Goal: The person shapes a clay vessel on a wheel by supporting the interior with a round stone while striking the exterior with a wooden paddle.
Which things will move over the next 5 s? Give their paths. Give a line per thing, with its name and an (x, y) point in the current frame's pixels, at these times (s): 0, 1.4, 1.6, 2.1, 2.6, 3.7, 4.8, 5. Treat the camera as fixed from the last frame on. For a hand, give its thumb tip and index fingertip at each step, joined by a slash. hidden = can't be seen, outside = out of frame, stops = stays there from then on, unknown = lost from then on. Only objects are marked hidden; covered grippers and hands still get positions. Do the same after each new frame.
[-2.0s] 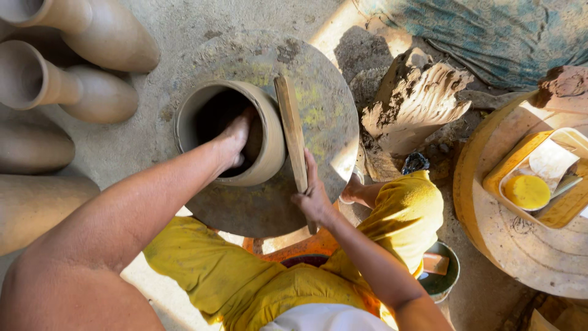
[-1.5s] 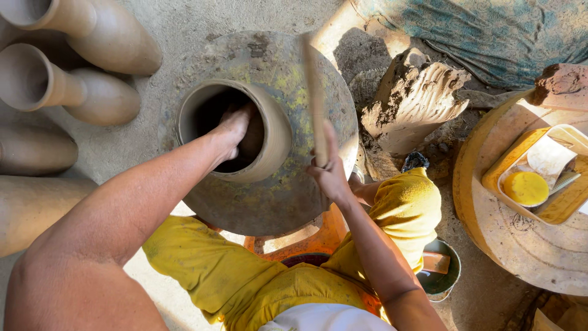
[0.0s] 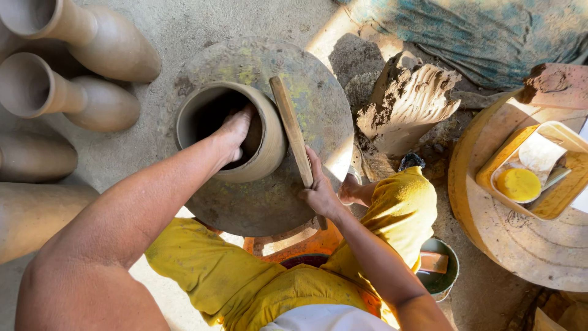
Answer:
wooden paddle: (296, 143) (306, 120) (324, 122) (298, 133) (297, 135) (324, 116) (300, 128) (338, 108)
round gray stone: (251, 135) (255, 127) (254, 127) (255, 127) (253, 128) (254, 124) stops
right hand: (314, 179)/(315, 144) (320, 178)/(321, 144) (312, 174)/(305, 165) (303, 191)/(309, 144) (317, 181)/(321, 140) (318, 178)/(317, 157) (317, 178)/(319, 136) (318, 175)/(329, 136)

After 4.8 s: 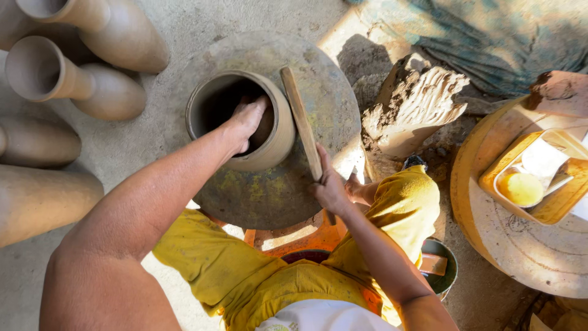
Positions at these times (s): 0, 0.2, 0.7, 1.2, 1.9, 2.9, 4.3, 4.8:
wooden paddle: (304, 131) (341, 114) (301, 119) (343, 115) (302, 133) (330, 129) (344, 145) (338, 138)
round gray stone: (261, 121) (261, 122) (259, 120) (260, 122) (261, 125) (174, 202) (273, 261) (230, 147)
left hand: (267, 97)/(262, 102) (269, 101)/(256, 105) (265, 96)/(257, 103) (267, 99)/(259, 106) (265, 102)/(263, 111) (107, 208)/(163, 157) (238, 251)/(284, 234) (226, 142)/(211, 103)
right hand: (319, 181)/(323, 140) (320, 178)/(333, 141) (315, 176)/(319, 136) (317, 175)/(325, 146) (312, 183)/(314, 143) (316, 162)/(326, 148) (334, 165)/(320, 163) (326, 163)/(322, 160)

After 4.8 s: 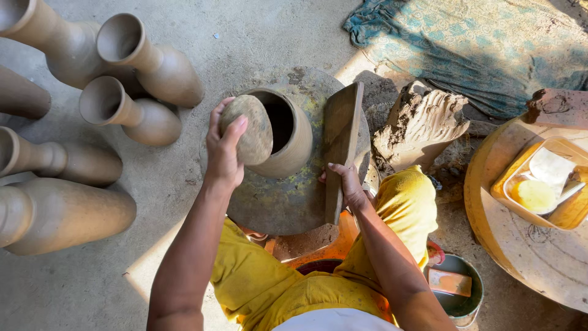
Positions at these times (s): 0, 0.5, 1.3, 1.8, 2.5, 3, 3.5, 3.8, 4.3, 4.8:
wooden paddle: (342, 143) (330, 134) (319, 140) (320, 132) (321, 140) (353, 130) (321, 141) (319, 138) (358, 137) (326, 139)
round gray stone: (247, 130) (268, 119) (281, 124) (280, 119) (282, 124) (279, 121) (283, 123) stops
left hand: (245, 122)/(235, 98) (278, 103)/(265, 94) (287, 103)/(272, 105) (286, 99)/(273, 101) (284, 102)/(279, 102) (285, 103)/(276, 100) (288, 106)/(278, 102) (288, 103)/(280, 99) (285, 102)/(276, 100) (287, 101)/(281, 98)
right hand: (331, 164)/(328, 163) (321, 169)/(337, 141) (317, 180)/(335, 141) (323, 173)/(332, 133) (324, 181)/(331, 137) (331, 172)/(344, 145) (324, 173)/(328, 142) (318, 180)/(330, 135) (333, 174)/(348, 140) (328, 181)/(340, 137)

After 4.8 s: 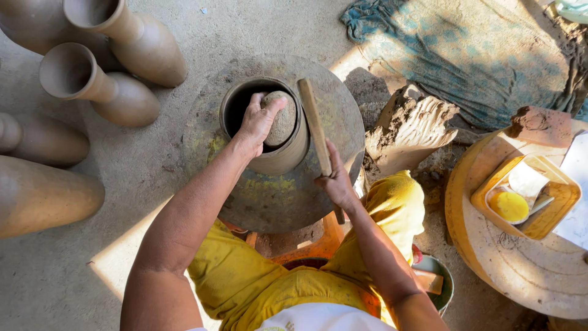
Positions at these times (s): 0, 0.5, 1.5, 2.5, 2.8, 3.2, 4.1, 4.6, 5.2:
wooden paddle: (318, 138) (315, 129) (313, 136) (353, 126) (314, 133) (311, 136) (342, 129) (329, 132) (322, 143)
right hand: (318, 182)/(332, 137) (316, 175)/(325, 132) (314, 180)/(323, 135) (322, 176)/(339, 142) (312, 179)/(319, 134) (320, 173)/(330, 128) (316, 178)/(321, 155) (316, 175)/(326, 144) (324, 185)/(330, 146)

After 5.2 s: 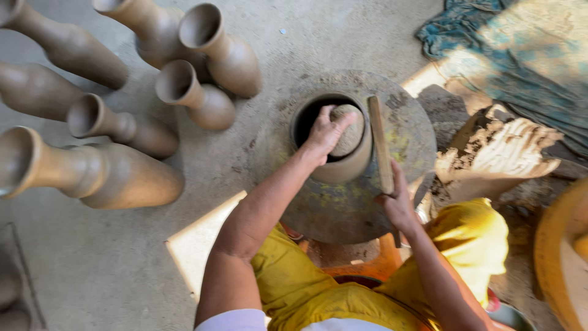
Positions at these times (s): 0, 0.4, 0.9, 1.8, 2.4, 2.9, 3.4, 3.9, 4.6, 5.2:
wooden paddle: (381, 156) (377, 149) (378, 157) (376, 148) (376, 159) (376, 154) (378, 148) (415, 152) (379, 142) (375, 154)
right hand: (378, 200)/(389, 160) (366, 194)/(380, 150) (380, 199)/(396, 155) (374, 193)/(384, 149) (374, 198)/(384, 164) (370, 199)/(383, 155) (375, 196)/(386, 160) (381, 196)/(409, 163) (377, 187)/(391, 145) (381, 198)/(384, 156)

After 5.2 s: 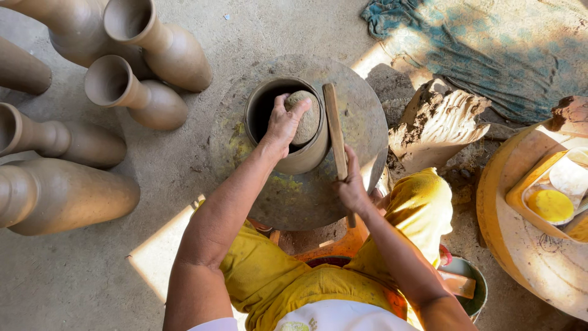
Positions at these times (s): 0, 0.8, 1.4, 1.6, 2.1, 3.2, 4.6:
wooden paddle: (336, 141) (340, 145) (337, 135) (356, 132) (340, 148) (340, 136) (332, 141)
right hand: (347, 183)/(345, 142) (340, 189)/(348, 151) (340, 178)/(345, 136) (340, 177)/(353, 137) (341, 192)/(355, 152) (340, 177)/(353, 140) (333, 185)/(340, 140)

